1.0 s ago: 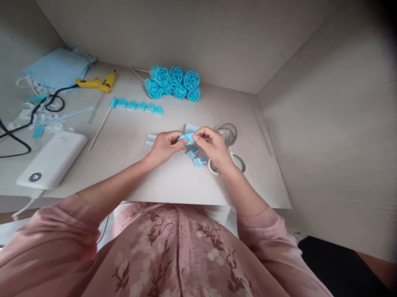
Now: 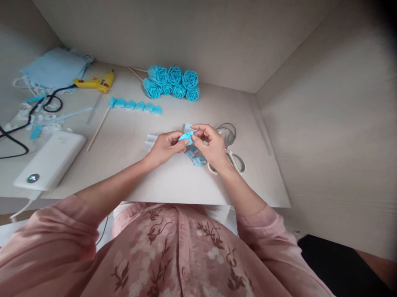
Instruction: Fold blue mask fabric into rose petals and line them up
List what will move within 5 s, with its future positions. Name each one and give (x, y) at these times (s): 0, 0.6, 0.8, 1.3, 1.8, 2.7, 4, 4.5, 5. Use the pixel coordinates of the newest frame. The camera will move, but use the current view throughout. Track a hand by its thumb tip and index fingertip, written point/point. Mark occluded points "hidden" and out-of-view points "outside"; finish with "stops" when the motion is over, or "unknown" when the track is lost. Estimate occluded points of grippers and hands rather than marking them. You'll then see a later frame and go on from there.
folded blue fabric petal: (186, 138) (186, 139) (185, 139) (186, 140) (186, 140) (180, 133) (185, 131) (172, 137) (172, 137)
wider white tape roll: (224, 135) (224, 135) (224, 135) (224, 135) (224, 135) (223, 133) (223, 133) (177, 142) (177, 142)
left hand: (191, 141)/(186, 146) (191, 140)/(185, 142) (189, 139)/(184, 141) (189, 140)/(184, 144) (190, 141)/(185, 142) (182, 133)/(180, 134) (190, 133)/(184, 135) (176, 137)/(171, 139) (174, 137)/(170, 139)
right hand: (192, 137)/(191, 129) (190, 139)/(188, 130) (193, 136)/(188, 128) (189, 140)/(185, 127) (188, 142)/(184, 128) (229, 130)/(225, 135) (228, 130)/(224, 129) (229, 123)/(225, 123) (207, 135)/(205, 136)

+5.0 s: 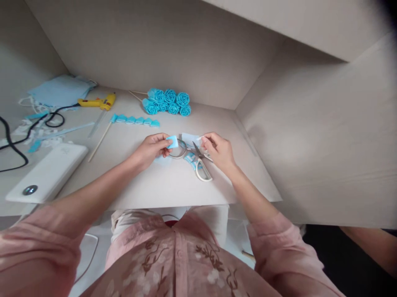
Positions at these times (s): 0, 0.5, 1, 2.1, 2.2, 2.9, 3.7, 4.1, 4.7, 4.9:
folded blue fabric petal: (173, 142) (175, 148) (175, 149) (175, 149) (177, 149) (174, 142) (175, 151) (178, 150) (182, 154) (183, 155)
white-handled scissors: (200, 158) (200, 158) (200, 158) (200, 158) (200, 158) (202, 161) (225, 159) stops
small folded blue-and-white fabric piece: (198, 165) (198, 165) (198, 165) (198, 165) (198, 165) (198, 165) (198, 165) (198, 165) (215, 160) (220, 149)
left hand: (175, 142)/(171, 145) (178, 147)/(175, 149) (178, 148)/(175, 149) (178, 146)/(173, 152) (179, 145)/(175, 151) (175, 147)/(173, 148) (176, 153)/(176, 154) (178, 152)/(178, 152) unknown
right hand: (203, 139)/(201, 142) (183, 146)/(178, 145) (181, 147)/(177, 147) (178, 150)/(175, 137) (179, 148)/(176, 136) (204, 164)/(205, 152) (224, 159)/(228, 151) (223, 157)/(219, 152) (215, 156)/(214, 158) (219, 144)/(213, 146)

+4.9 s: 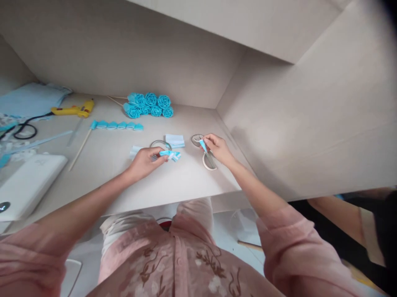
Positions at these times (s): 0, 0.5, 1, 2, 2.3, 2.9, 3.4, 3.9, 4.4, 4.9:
folded blue fabric petal: (168, 154) (165, 150) (162, 143) (163, 147) (164, 148) (165, 149) stops
small folded blue-and-white fabric piece: (203, 145) (191, 173) stops
left hand: (169, 156)/(167, 160) (168, 152)/(164, 158) (165, 147)/(162, 150) (164, 148)/(160, 154) (164, 150)/(162, 155) (165, 150)/(162, 157) stops
right hand: (202, 141)/(197, 144) (172, 148)/(166, 141) (166, 145)/(161, 136) (199, 138)/(197, 137) (199, 141)/(197, 143) (202, 138)/(201, 140) (175, 147)/(172, 148) (175, 152)/(169, 154) stops

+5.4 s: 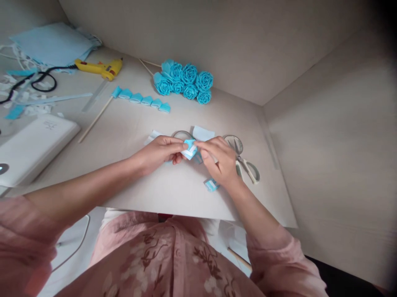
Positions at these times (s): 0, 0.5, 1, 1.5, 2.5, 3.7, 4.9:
right hand: (203, 152)/(194, 144) (193, 152)/(193, 133) (203, 143)/(201, 129) (195, 147)/(196, 150) (191, 153)/(190, 134) (191, 154)/(188, 139) (200, 145)/(195, 134)

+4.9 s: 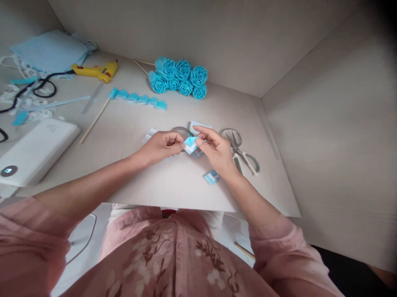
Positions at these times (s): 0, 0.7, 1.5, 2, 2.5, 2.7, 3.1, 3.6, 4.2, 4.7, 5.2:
folded blue fabric petal: (191, 144) (190, 141) (170, 105) stops
wider white tape roll: (181, 137) (181, 137) (181, 137) (181, 137) (181, 137) (181, 137) (181, 137) (181, 137) (184, 139) (180, 119) (175, 107)
thin white fabric piece: (150, 135) (150, 135) (150, 135) (150, 135) (150, 135) (150, 135) (150, 135) (150, 135) (150, 135) (150, 135) (161, 136)
left hand: (188, 147)/(181, 149) (185, 138)/(180, 142) (168, 105)/(166, 108) (170, 111)/(174, 105) (167, 110)/(168, 105) (167, 110)/(166, 101) (172, 122)/(172, 121) (167, 129)/(168, 131) (181, 148)/(179, 153) (176, 126)/(173, 128) (168, 115)/(166, 115)
right hand: (196, 139)/(192, 129) (197, 137)/(193, 128) (209, 128)/(203, 122) (210, 130)/(203, 124) (207, 131)/(200, 127) (208, 129)/(202, 127) (216, 124)/(209, 121) (232, 119)/(216, 132) (256, 112)/(234, 124) (249, 114)/(228, 125) (169, 146)/(163, 137)

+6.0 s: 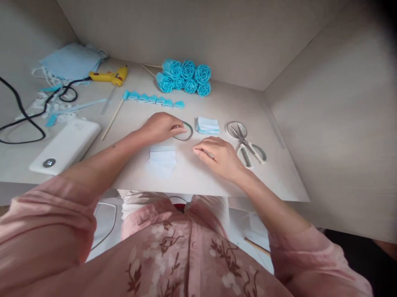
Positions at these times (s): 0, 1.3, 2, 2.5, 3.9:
light blue mask fabric square: (208, 125) (183, 118) (192, 120) (191, 127) (186, 112)
left hand: (185, 131)/(181, 134) (189, 112)/(182, 121) (189, 114)/(179, 125) (190, 116)/(188, 125) (188, 113)/(186, 122)
right hand: (195, 151)/(192, 152) (195, 112)/(190, 123) (201, 117)/(199, 122) (201, 120)/(193, 108) (199, 124)/(194, 118)

